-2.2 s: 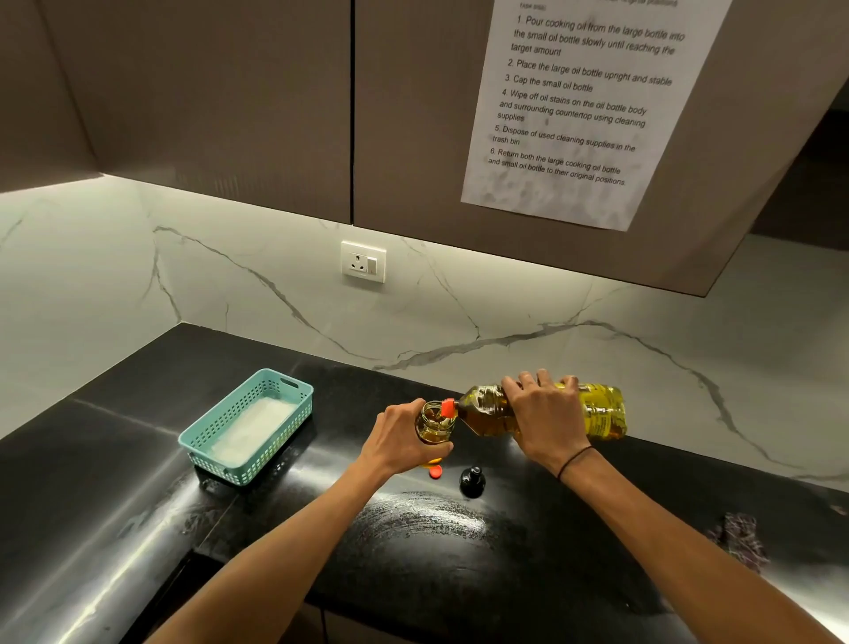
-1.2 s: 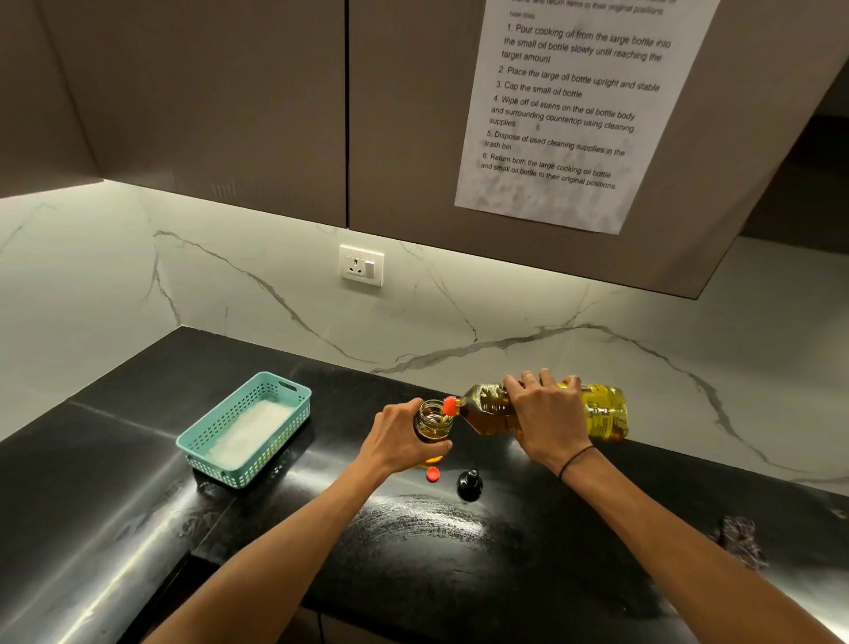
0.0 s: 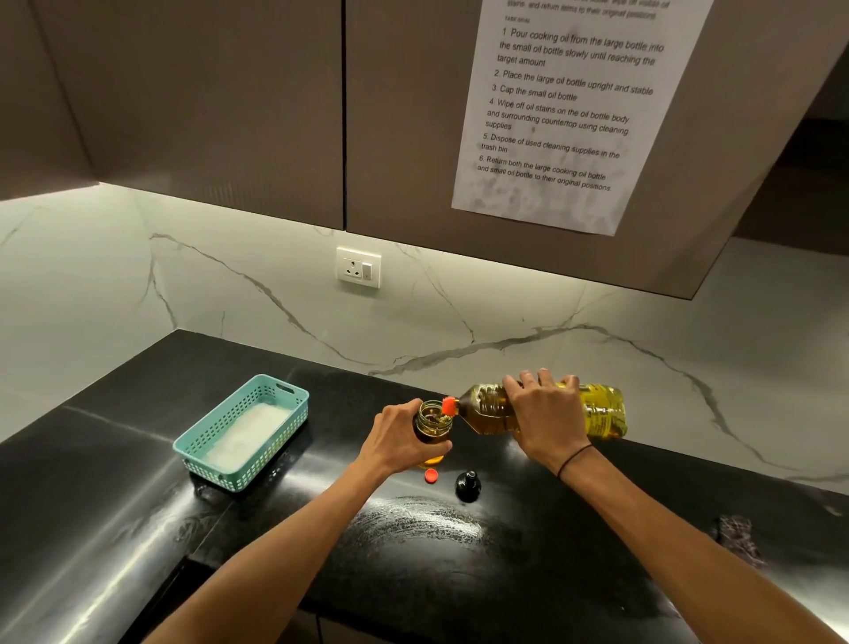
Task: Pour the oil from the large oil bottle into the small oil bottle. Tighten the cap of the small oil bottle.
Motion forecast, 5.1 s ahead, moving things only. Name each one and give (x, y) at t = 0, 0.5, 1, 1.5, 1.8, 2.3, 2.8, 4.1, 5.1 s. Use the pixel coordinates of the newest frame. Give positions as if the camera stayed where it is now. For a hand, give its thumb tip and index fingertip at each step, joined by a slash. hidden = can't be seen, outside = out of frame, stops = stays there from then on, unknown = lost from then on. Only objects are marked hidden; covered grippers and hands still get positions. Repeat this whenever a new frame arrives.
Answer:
large yellow oil bottle with red neck: (541, 410) (543, 410) (543, 412) (531, 432) (529, 446) (524, 458) (528, 481) (428, 488) (426, 493)
small glass oil bottle: (432, 429) (433, 428) (433, 429) (433, 427) (434, 425) (441, 429) (438, 433) (366, 437) (368, 430)
left hand: (451, 442)/(428, 421) (452, 442)/(428, 424) (451, 442)/(428, 425) (454, 440)/(432, 421) (453, 436)/(433, 413) (461, 443)/(441, 419) (457, 446)/(438, 421) (384, 452)/(365, 423) (386, 443)/(368, 417)
right hand: (516, 427)/(516, 391) (517, 424)/(517, 390) (516, 428)/(516, 391) (503, 450)/(516, 411) (496, 464)/(522, 420) (489, 473)/(521, 431) (501, 489)/(527, 464) (403, 511)/(436, 472) (463, 499)/(456, 472)

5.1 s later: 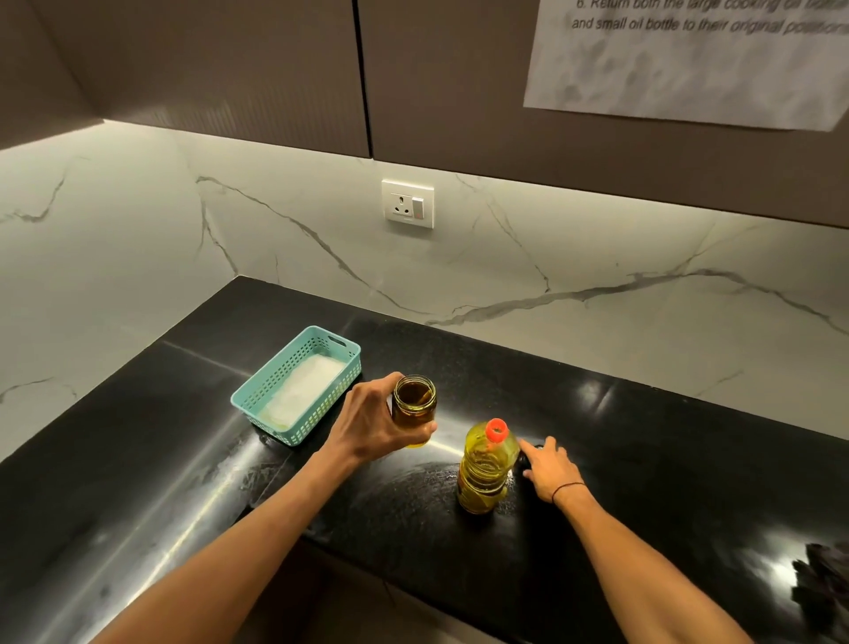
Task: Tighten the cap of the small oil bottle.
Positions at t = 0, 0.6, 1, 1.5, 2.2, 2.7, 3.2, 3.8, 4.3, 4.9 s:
small glass oil bottle: (414, 408) (430, 407) (438, 407) (446, 409) (457, 407) (459, 400) (477, 379) (472, 373) (479, 375) (496, 385)
black spout cap: hidden (506, 380) (466, 362) (448, 378) (468, 376) (463, 357) (488, 334) (477, 325) (486, 330) (504, 335)
left hand: (435, 425)/(414, 392) (452, 424)/(427, 393) (459, 423)/(435, 394) (469, 413)/(450, 395) (483, 418)/(458, 400) (484, 405)/(472, 367) (507, 390)/(484, 334) (502, 382)/(485, 344) (497, 385)/(496, 345) (527, 389)/(516, 352)
right hand: (528, 472)/(521, 442) (490, 404)/(490, 368) (453, 392)/(449, 351) (441, 403)/(433, 359) (461, 412)/(467, 363) (453, 476)/(472, 374) (456, 401)/(476, 363) (496, 388)/(509, 286) (438, 356)/(448, 329) (475, 375)/(451, 299)

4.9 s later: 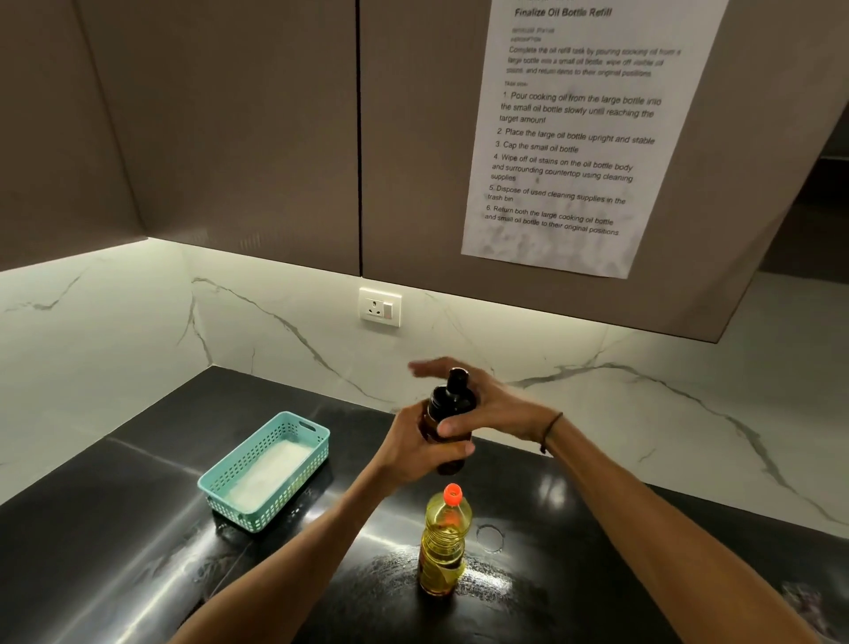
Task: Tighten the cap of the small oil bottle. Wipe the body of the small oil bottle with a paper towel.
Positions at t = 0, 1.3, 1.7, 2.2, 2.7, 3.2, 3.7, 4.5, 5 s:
small glass oil bottle: (448, 440) (449, 450) (453, 449) (425, 451) (300, 456) (196, 466) (179, 439) (179, 442) (178, 447)
black spout cap: (452, 398) (458, 410) (463, 409) (425, 416) (300, 432) (194, 450) (176, 422) stops
left hand: (471, 442)/(463, 415) (469, 451)/(464, 429) (471, 459)/(476, 399) (437, 456)/(436, 432) (321, 452)/(305, 432) (225, 461)/(209, 441) (210, 433)/(195, 412) (207, 434)/(193, 421) (207, 438)/(188, 424)
right hand: (432, 426)/(415, 373) (428, 434)/(424, 370) (432, 418)/(433, 408) (399, 447)/(423, 375) (340, 413)/(341, 414) (269, 467)/(271, 452) (264, 476)/(263, 465) (275, 457)/(266, 460) (272, 465)/(265, 462)

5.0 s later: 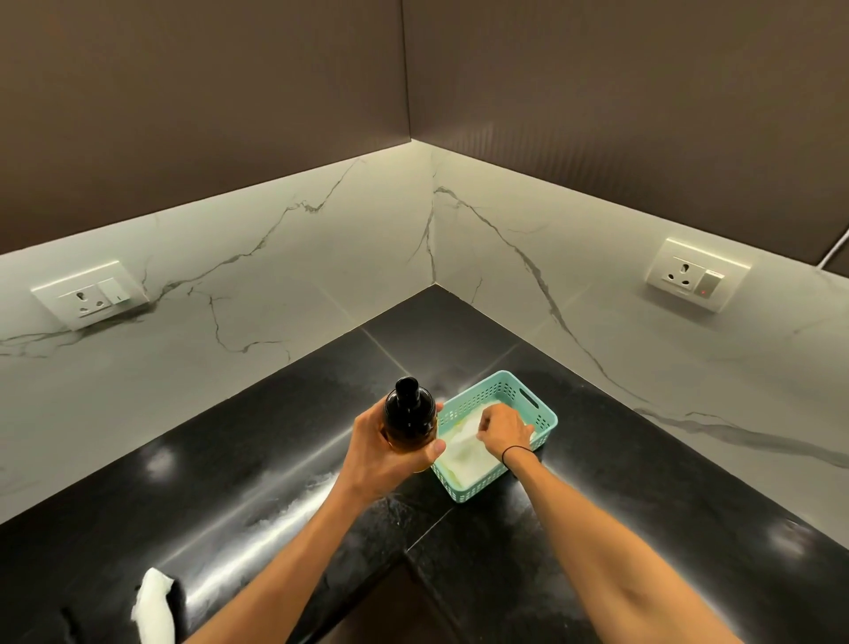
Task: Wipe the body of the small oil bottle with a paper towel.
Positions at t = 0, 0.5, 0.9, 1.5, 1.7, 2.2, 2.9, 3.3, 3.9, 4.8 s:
small glass oil bottle: (411, 433) (418, 422) (430, 420) (440, 420) (439, 420) (436, 412) (480, 409) (587, 491) outside outside
black spout cap: (410, 405) (418, 396) (430, 392) (440, 392) (439, 392) (435, 383) (477, 374) (592, 433) outside outside
white paper towel: (471, 445) (473, 440) (479, 434) (493, 426) (492, 425) (490, 383) (545, 406) (622, 512) outside hidden
left hand: (444, 436)/(424, 403) (449, 426)/(432, 396) (461, 427)/(442, 395) (472, 428)/(452, 397) (471, 429)/(453, 398) (467, 420)/(449, 388) (516, 419)/(495, 387) (646, 518)/(616, 462) outside outside
right hand: (489, 440)/(483, 437) (488, 425)/(488, 420) (487, 430)/(492, 423) (494, 425)/(504, 417) (493, 415)/(506, 408) (509, 367)/(514, 368) (563, 407)/(553, 396) (672, 539)/(634, 477) unknown

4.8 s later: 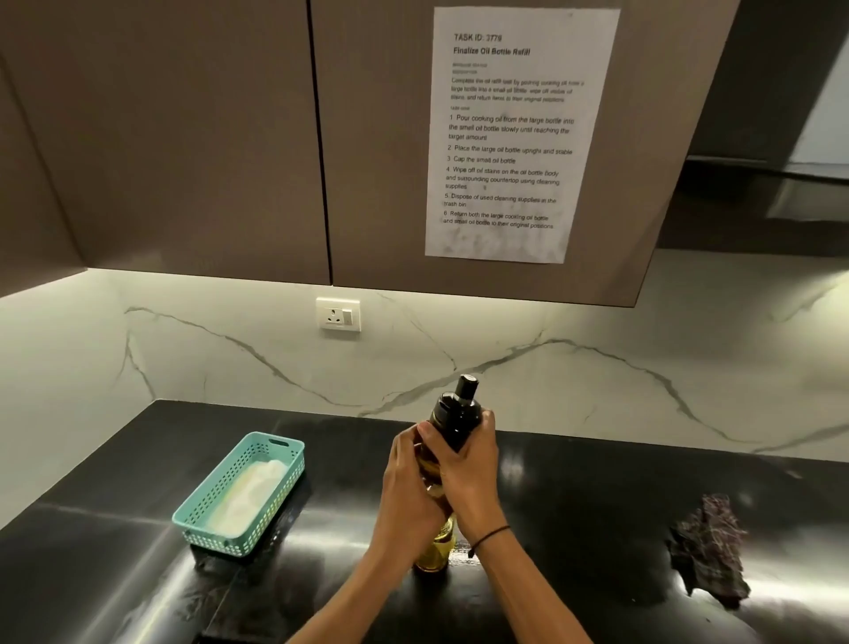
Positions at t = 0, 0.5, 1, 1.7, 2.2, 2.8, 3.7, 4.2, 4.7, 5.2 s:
small glass oil bottle: (440, 451) (465, 451) (474, 442) (493, 445) (501, 433) (510, 441) (507, 432) (527, 439) (524, 438) (515, 433)
black spout cap: (458, 408) (476, 405) (487, 399) (503, 399) (514, 390) (517, 401) (512, 390) (526, 402) (520, 409) (510, 395)
white paper towel: hidden hidden hidden hidden hidden hidden (535, 417) (527, 435) (520, 453) (513, 470)
left hand: (454, 484)/(432, 435) (485, 466)/(461, 418) (490, 491)/(472, 423) (494, 494)/(504, 432) (517, 473)/(492, 398) (500, 432)/(498, 406) (521, 463)/(509, 421) (523, 461)/(505, 382) (559, 431)/(526, 417) (543, 414)/(519, 394)
right hand: (420, 428)/(452, 410) (436, 429)/(473, 400) (452, 421)/(477, 397) (473, 437)/(486, 403) (477, 418)/(499, 388) (479, 420)/(522, 394) (488, 427)/(524, 393) (499, 442)/(527, 412) (490, 449)/(512, 440) (505, 452)/(498, 434)

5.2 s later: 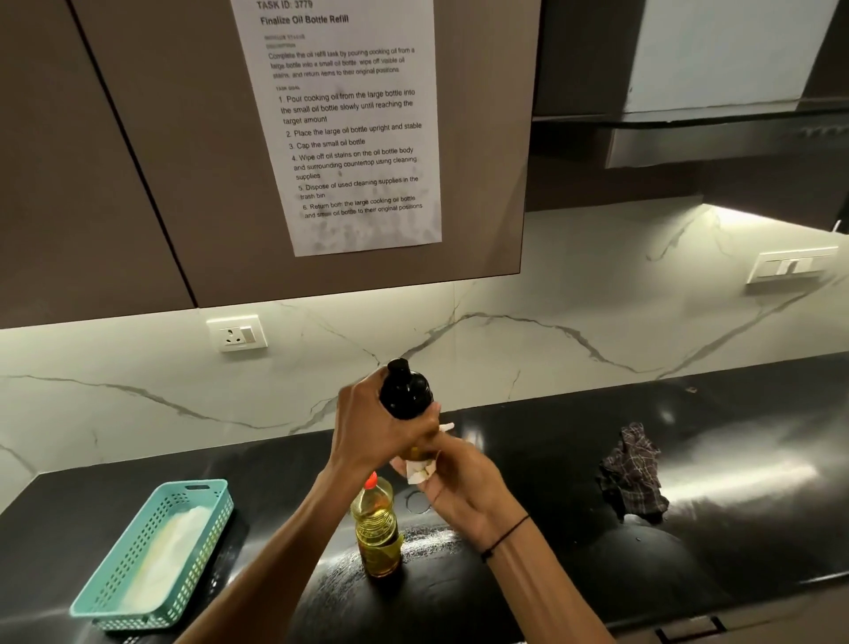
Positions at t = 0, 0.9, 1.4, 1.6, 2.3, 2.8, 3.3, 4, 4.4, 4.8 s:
small glass oil bottle: (415, 428) (429, 424) (418, 435) (407, 442) (389, 455) (410, 441) (413, 441) (380, 445) (388, 453) (399, 460)
black spout cap: (405, 389) (415, 385) (406, 397) (398, 405) (373, 425) (393, 417) (396, 416) (363, 422) (374, 429) (386, 434)
white paper towel: (422, 465) (436, 462) (442, 477) (462, 491) (479, 563) (427, 483) (463, 502) (440, 492) (446, 548) (413, 535)
left hand: (439, 401)/(415, 385) (447, 399)/(424, 386) (437, 411)/(412, 402) (428, 419)/(407, 406) (400, 432)/(378, 428) (424, 423)/(402, 413) (427, 421)/(407, 411) (394, 431)/(377, 416) (406, 436)/(386, 424) (414, 442)/(397, 428)
right hand: (411, 448)/(401, 431) (492, 427)/(438, 423) (478, 453)/(440, 448) (478, 483)/(463, 474) (489, 626)/(486, 577) (418, 509)/(426, 483) (460, 528)/(468, 499) (442, 520)/(445, 489) (466, 585)/(456, 544) (410, 577)/(420, 535)

